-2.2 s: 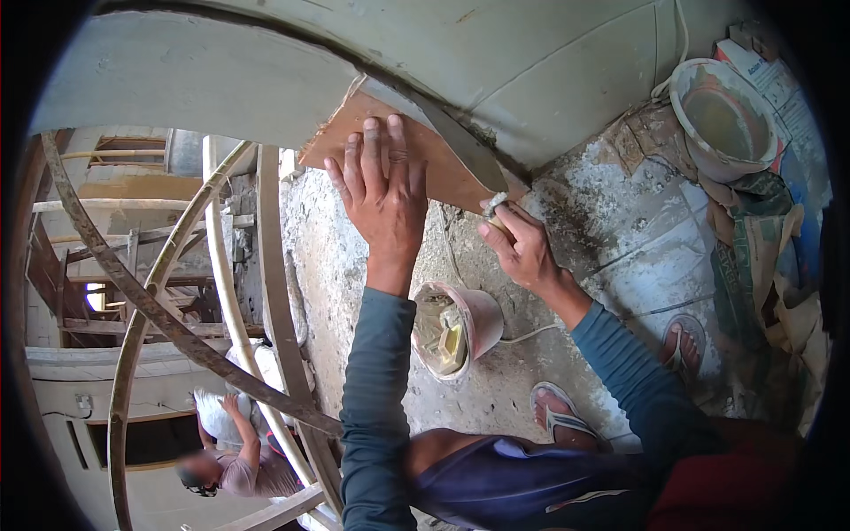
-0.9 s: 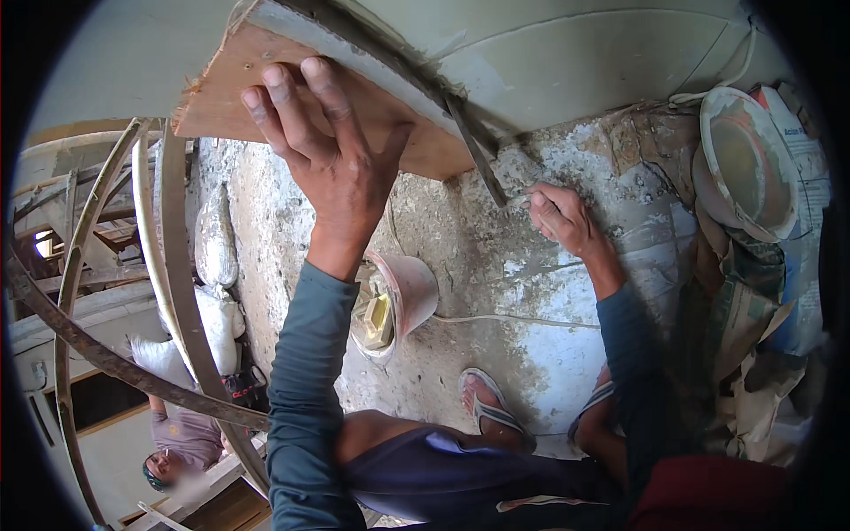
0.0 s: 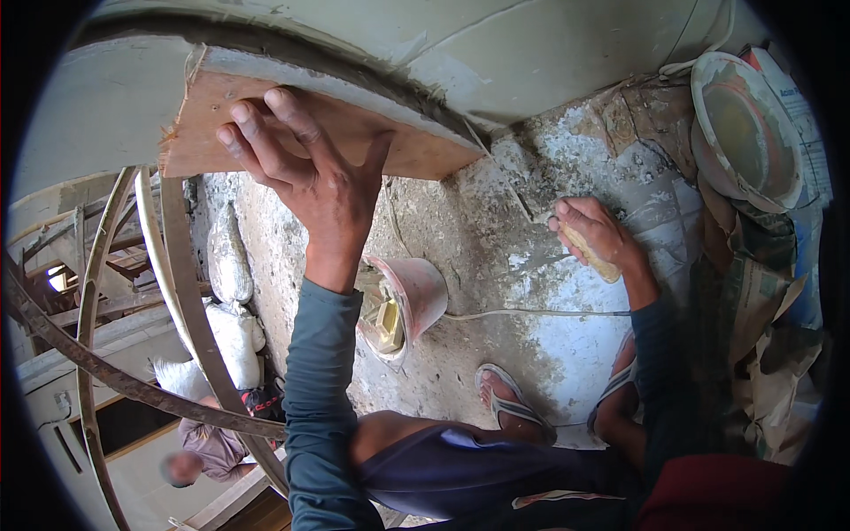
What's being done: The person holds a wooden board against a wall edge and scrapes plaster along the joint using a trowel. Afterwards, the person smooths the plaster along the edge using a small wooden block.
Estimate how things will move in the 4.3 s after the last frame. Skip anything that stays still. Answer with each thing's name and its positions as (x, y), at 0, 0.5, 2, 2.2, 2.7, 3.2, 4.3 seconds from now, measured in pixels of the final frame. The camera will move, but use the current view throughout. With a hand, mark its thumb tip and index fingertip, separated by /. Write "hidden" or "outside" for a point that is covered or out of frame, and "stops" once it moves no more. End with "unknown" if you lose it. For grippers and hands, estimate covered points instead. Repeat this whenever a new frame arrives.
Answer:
metal trowel with wooden handle: (525, 212) (511, 205) (422, 131) (453, 159) (446, 142) (530, 219) (447, 156)
right hand: (559, 199)/(559, 227) (549, 181)/(557, 219) (494, 128)/(527, 154) (503, 159)/(530, 180) (505, 126)/(534, 156) (576, 238)/(590, 241) (500, 172)/(519, 156)

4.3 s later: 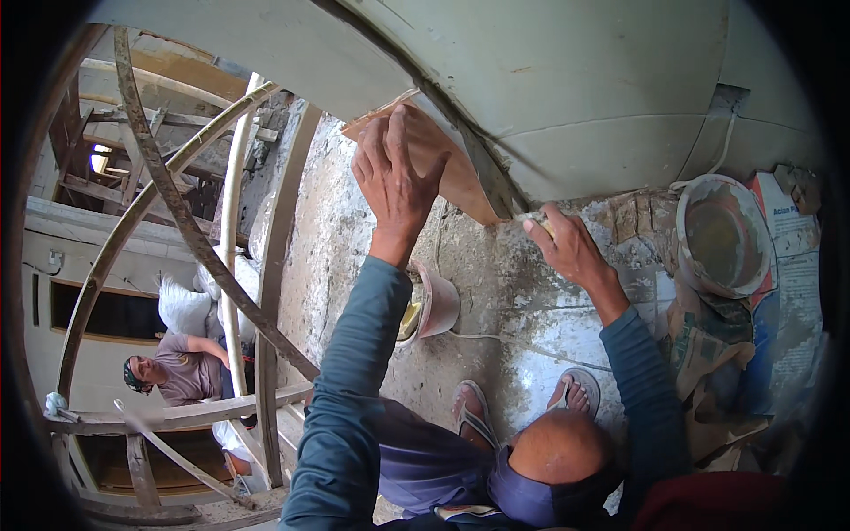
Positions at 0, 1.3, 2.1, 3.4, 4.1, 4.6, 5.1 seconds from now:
metal trowel with wooden handle: (501, 202) (511, 226) (522, 266) (523, 267) (519, 253) (500, 225) (494, 202)
left hand: (443, 157)/(400, 102) (463, 159)/(417, 105) (466, 166)/(407, 115) (473, 170)/(420, 118) (472, 173)/(418, 121) (475, 168)/(422, 119) (455, 165)/(411, 119)
right hand: (529, 221)/(544, 217) (535, 246)/(549, 246) (542, 292)/(554, 288) (501, 306)/(517, 301) (555, 252)/(536, 268) (544, 232)/(527, 257) (547, 222)/(530, 241)

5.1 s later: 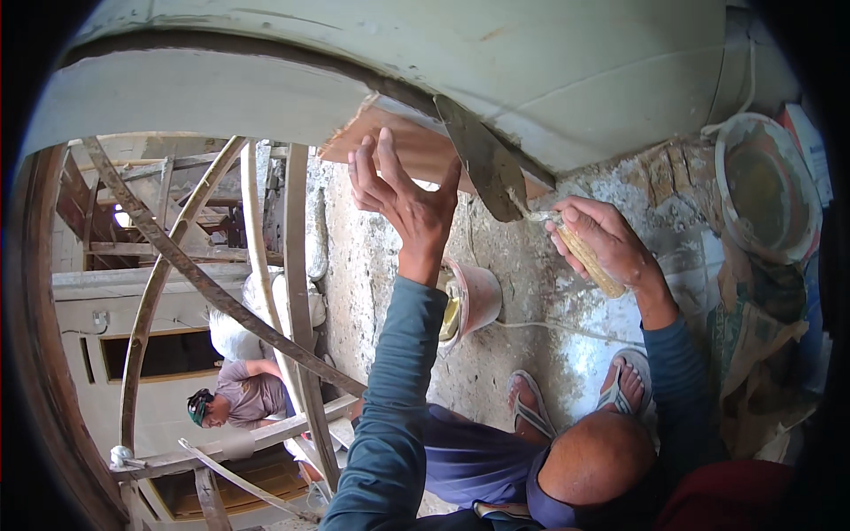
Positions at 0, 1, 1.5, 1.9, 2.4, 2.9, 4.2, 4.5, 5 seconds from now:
metal trowel with wooden handle: (503, 192) (491, 180) (489, 152) (513, 194) (500, 186) (534, 230) (542, 252) (552, 283) (498, 256)
left hand: (455, 157)/(385, 124) (446, 149)/(377, 113) (448, 154)/(376, 117) (447, 157)/(371, 120) (449, 157)/(368, 122) (448, 160)/(356, 123) (435, 153)/(340, 118) (457, 175)/(392, 137) (439, 178)/(367, 144)
right hand: (567, 205)/(553, 228) (544, 175)/(546, 203) (548, 145)/(550, 177) (567, 190)/(566, 220) (547, 181)/(553, 208) (581, 229)/(584, 257) (582, 260)/(582, 286) (586, 299)/(589, 313) (569, 311)/(561, 306)

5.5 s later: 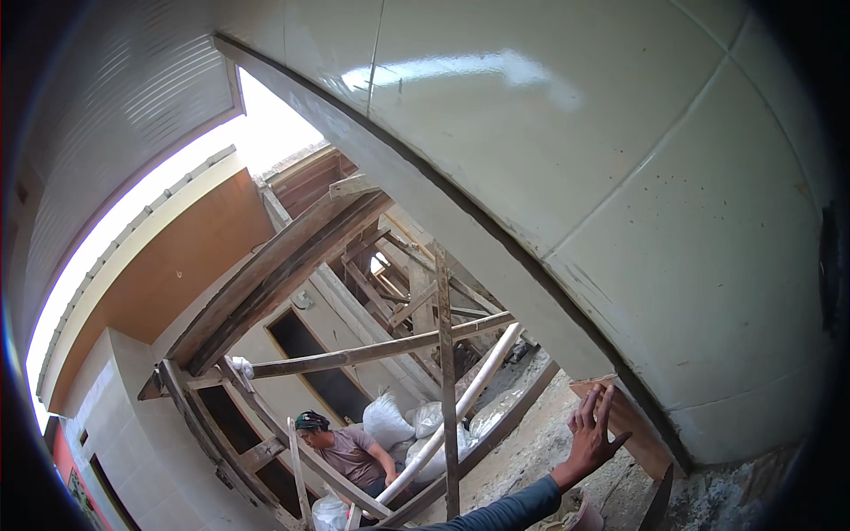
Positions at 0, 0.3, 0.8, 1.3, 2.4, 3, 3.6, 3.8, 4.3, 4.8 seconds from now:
metal trowel with wooden handle: (657, 507) (663, 508) (679, 530) (685, 512) (635, 500) (642, 473) (646, 387) (615, 340) (418, 174) (312, 37)
left hand: (630, 429)/(610, 384) (622, 429)/(616, 381) (593, 463)/(597, 420) (528, 504)/(535, 479) (506, 525)/(506, 512) outside/(520, 517) outside/(599, 519) (531, 454)/(545, 431) (191, 225)/(202, 213) (158, 175)/(159, 182)
right hand: outside outside outside outside outside (654, 527)/(659, 526) (666, 461)/(678, 450) (637, 408)/(644, 401) (389, 207)/(405, 205) (249, 78)/(264, 79)

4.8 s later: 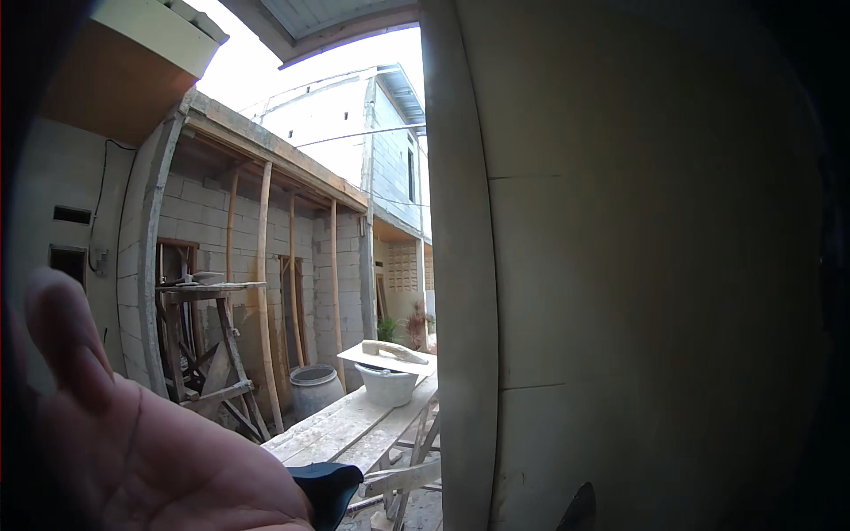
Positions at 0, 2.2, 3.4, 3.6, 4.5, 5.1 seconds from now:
metal trowel with wooden handle: (579, 511) hidden outside outside outside outside
left hand: (160, 471)/(59, 249) (585, 412)/(586, 381) outside outside outside unknown
right hand: outside (697, 422)/(689, 412) outside outside outside outside

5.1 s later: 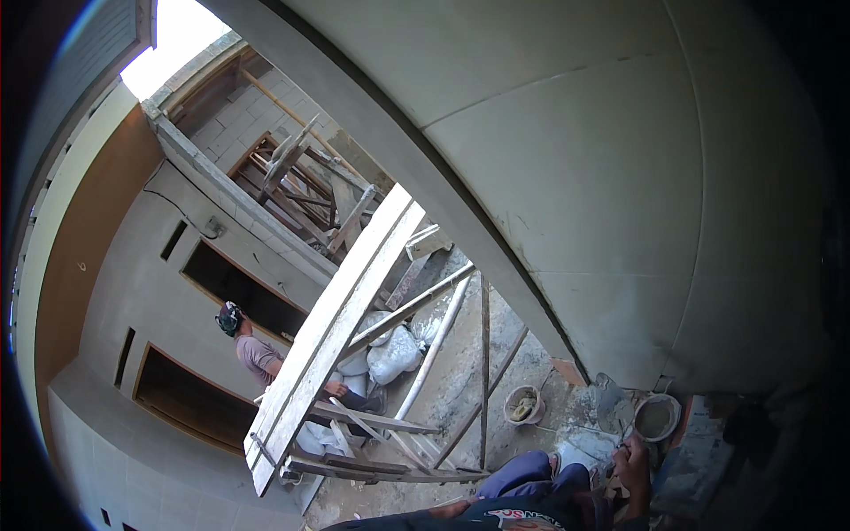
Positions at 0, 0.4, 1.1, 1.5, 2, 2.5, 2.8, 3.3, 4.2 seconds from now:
metal trowel with wooden handle: (607, 409) (624, 436) (624, 446) (626, 455) hidden hidden hidden hidden hidden
left hand: (528, 496)/(528, 484) (488, 526)/(489, 515) outside/(485, 522) outside/(487, 523) (504, 500)/(504, 487) (506, 469)/(504, 456) (501, 468)/(500, 455) (497, 470)/(499, 457) (502, 499)/(508, 485)
right hand: (615, 451)/(621, 447) (622, 467)/(629, 461) (620, 476)/(630, 470) (622, 477)/(631, 473) (612, 452)/(621, 443) (599, 422)/(610, 410) (604, 423)/(615, 406) (622, 419)/(631, 402) (546, 490)/(559, 477)

